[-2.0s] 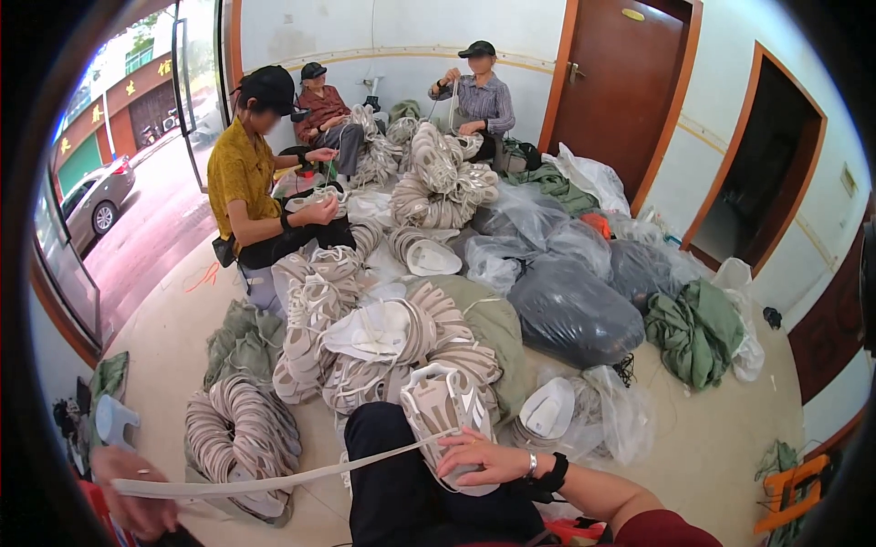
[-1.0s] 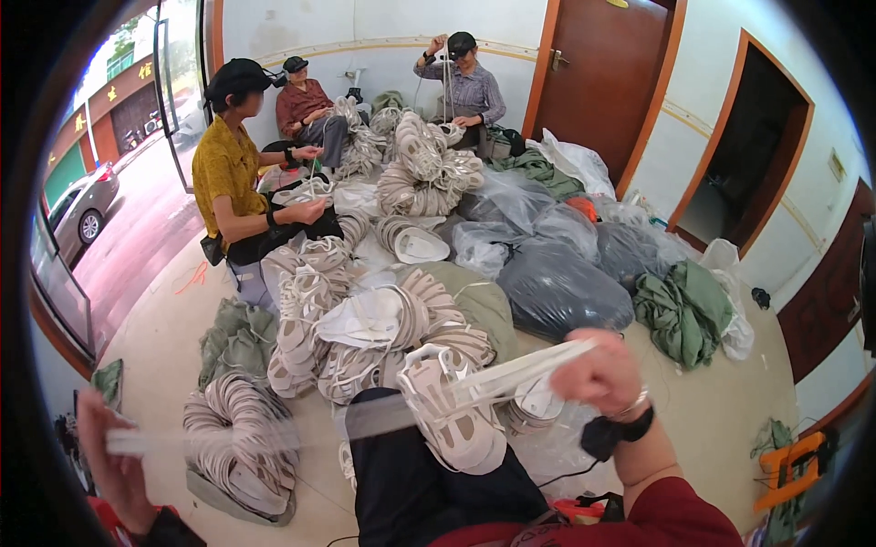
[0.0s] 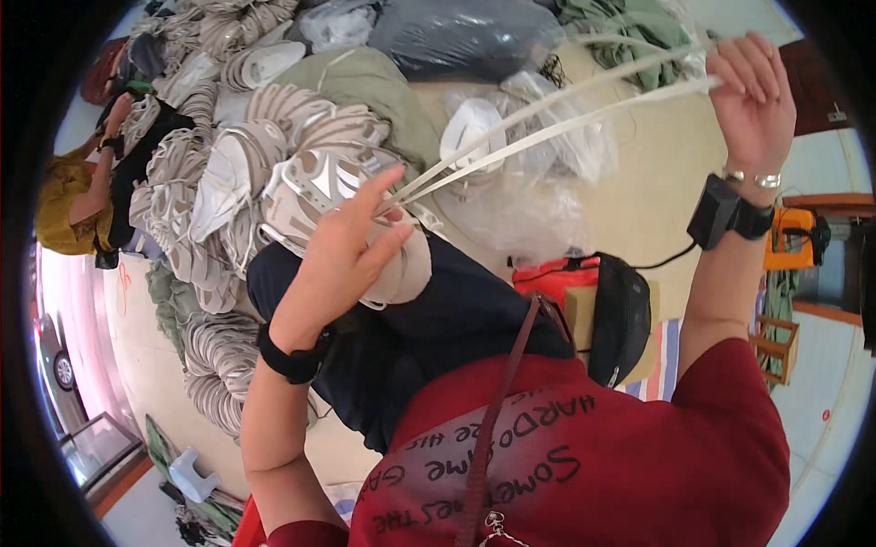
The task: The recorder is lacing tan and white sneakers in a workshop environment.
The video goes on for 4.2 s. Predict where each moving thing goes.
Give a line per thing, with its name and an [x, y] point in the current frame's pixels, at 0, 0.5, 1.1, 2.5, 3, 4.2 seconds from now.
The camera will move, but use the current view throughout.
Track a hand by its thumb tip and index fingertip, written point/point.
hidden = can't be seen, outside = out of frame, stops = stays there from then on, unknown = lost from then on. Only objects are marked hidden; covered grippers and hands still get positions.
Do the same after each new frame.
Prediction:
tan and white sneaker upper: [328, 212] [347, 204] [322, 228] [320, 227] [328, 226] [340, 220]
flat cream shoelace: [534, 126] [414, 158] [386, 205] [213, 279] [212, 264] [272, 245]
left hand: [404, 231]/[402, 182] [232, 420]/[281, 411] [350, 368]/[357, 375] [111, 329]/[108, 316] [88, 292]/[90, 270] [234, 305]/[229, 302]
right hand: [767, 42]/[773, 66] outside outside/[445, 15] [364, 169]/[342, 164] [361, 270]/[335, 261] [369, 208]/[356, 196]

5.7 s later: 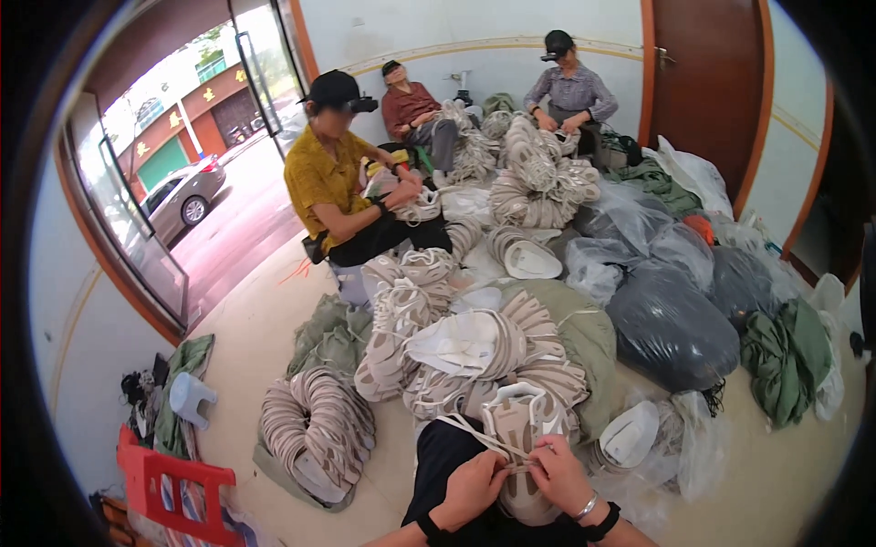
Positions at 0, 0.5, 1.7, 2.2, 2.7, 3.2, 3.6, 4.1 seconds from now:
flat cream shoelace: [493, 443] [496, 443] [493, 445] [490, 443] [513, 449] [515, 455] stops
left hand: [509, 469]/[501, 463] [512, 470]/[505, 465] [507, 473]/[500, 468] [505, 476]/[500, 470] [489, 429]/[496, 421] [498, 443]/[504, 425] [508, 398]/[510, 391] [502, 421]/[508, 408]
right hand: [529, 469]/[532, 460] [535, 465]/[540, 460] [528, 471]/[532, 461] [529, 472]/[531, 465] [535, 459]/[534, 451] [533, 475]/[532, 435] [530, 476]/[531, 437] [536, 470]/[531, 455]

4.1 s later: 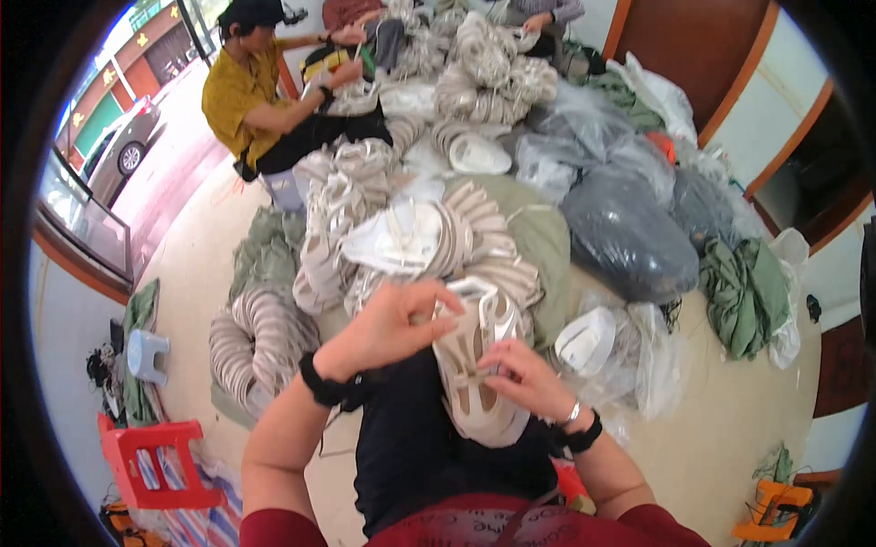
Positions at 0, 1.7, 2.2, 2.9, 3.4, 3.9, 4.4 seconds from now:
flat cream shoelace: [472, 362] [406, 356] [475, 369] [540, 364] [515, 361] [472, 368] [467, 363]
left hand: [448, 326]/[454, 310] [191, 314]/[198, 288] [225, 331]/[217, 319] [391, 321]/[395, 301] [453, 367]/[460, 353] [451, 364]/[445, 367] [428, 351]/[423, 340]
right hand: [491, 382]/[485, 364] [676, 346]/[667, 377] [754, 340]/[756, 328] [773, 343]/[772, 321] [701, 327]/[697, 302] [501, 367]/[502, 354] [504, 367]/[511, 359]

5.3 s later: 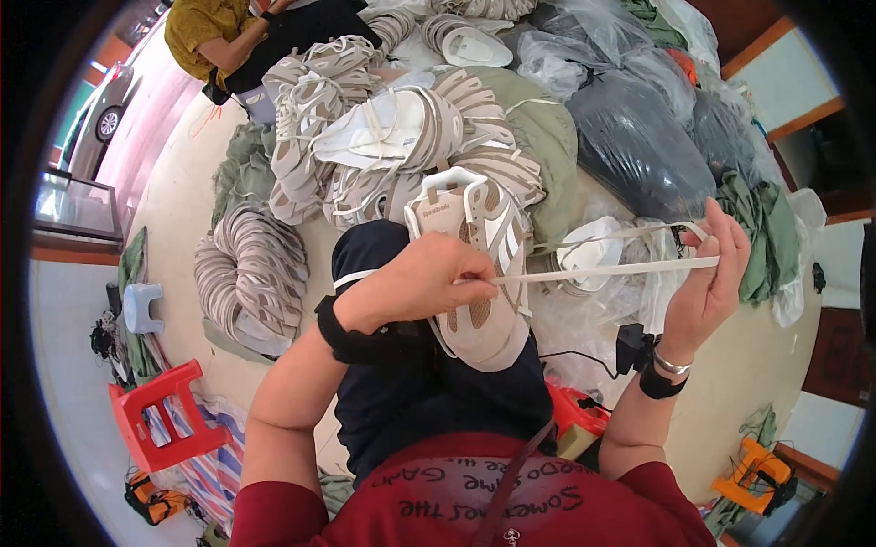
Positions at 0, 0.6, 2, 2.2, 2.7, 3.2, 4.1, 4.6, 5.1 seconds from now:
flat cream shoelace: [575, 273] [560, 381] [507, 346] [506, 346] [503, 308] [503, 310] [487, 272] [410, 265] [412, 284]
left hand: [495, 300]/[493, 291] [441, 472]/[488, 454] [493, 362]/[482, 358] [490, 359]/[475, 350] [446, 285]/[432, 278] [461, 265]/[463, 252] [441, 252]/[442, 246] [181, 271]/[183, 272] [160, 317]/[162, 320]
right hand: [709, 237]/[710, 205] [684, 251]/[678, 244] [497, 350]/[508, 339] [498, 347]/[505, 341] [493, 272]/[504, 272] [492, 275]/[502, 274] [501, 260]/[501, 267] [577, 240]/[564, 253] [517, 273]/[510, 278]

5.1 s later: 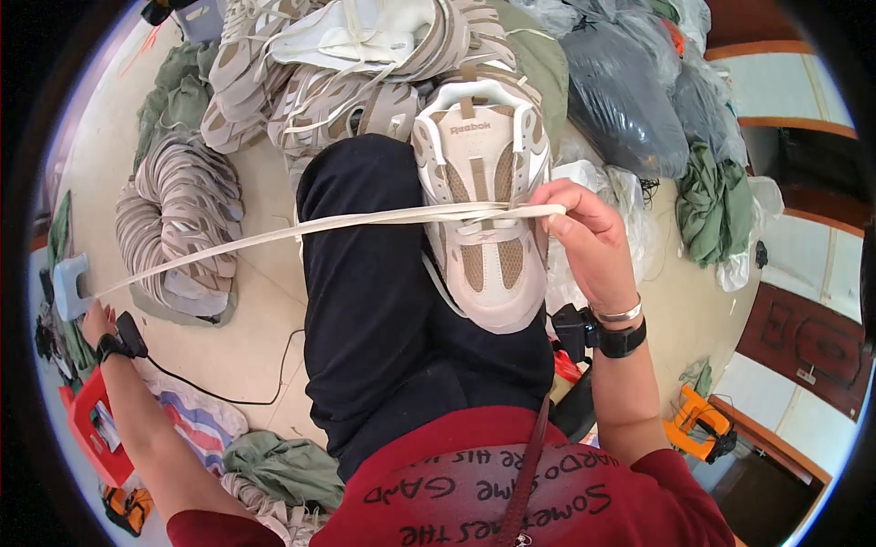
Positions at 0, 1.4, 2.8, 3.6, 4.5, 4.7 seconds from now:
tan and white sneaker upper: [483, 205] [484, 221] [507, 209] [504, 206] [510, 208] [510, 203]
flat cream shoelace: [383, 217] [359, 246] [475, 247] [458, 229] [497, 192] [506, 188]
left hand: [93, 291]/[96, 293] [53, 304]/[58, 293] [454, 217]/[440, 222] [446, 218]/[449, 187] [446, 247]/[448, 220] [475, 247]/[469, 228]
right hand: [557, 218]/[545, 222] [497, 235]/[504, 229] [514, 250]/[514, 235] [476, 213]/[466, 199] [629, 169]/[617, 161] [677, 180]/[672, 166]

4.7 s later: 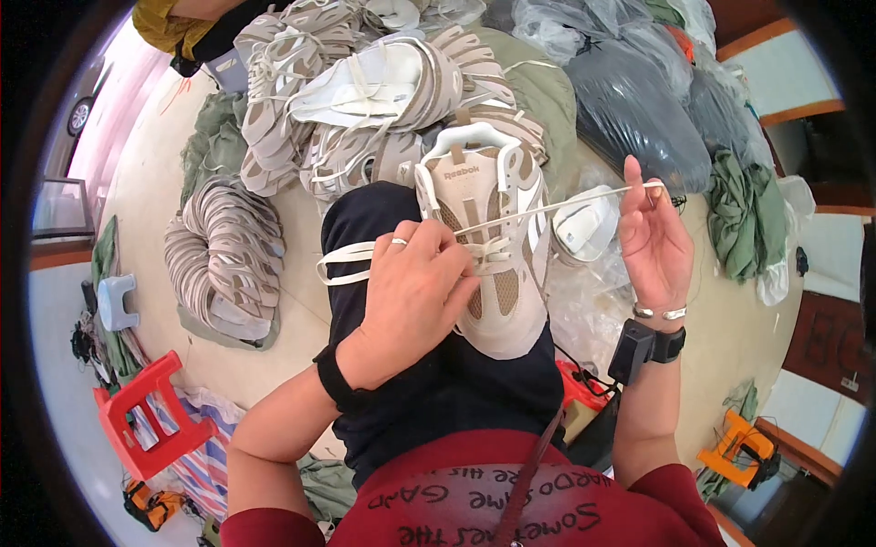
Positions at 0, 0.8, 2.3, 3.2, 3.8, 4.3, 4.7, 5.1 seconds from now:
tan and white sneaker upper: [487, 239] [484, 240] [502, 251] [510, 253] [493, 239] [490, 229] stops
flat cream shoelace: [493, 224] [480, 239] [610, 264] [633, 438] [561, 282] [552, 289] [559, 283] [528, 262]
left hand: [469, 281]/[460, 264] [367, 243]/[359, 240] [441, 241]/[448, 236] [590, 479]/[579, 460] [498, 273]/[508, 229] [489, 270]/[495, 252] [489, 265]/[485, 254] [492, 260]/[491, 249]
right hand: [669, 195]/[660, 181] [708, 211]/[702, 195] [837, 313]/[840, 297] [797, 291]/[794, 280] [556, 261]/[555, 223] [510, 266]/[519, 253] [507, 267]/[513, 241] [512, 251]/[513, 248]

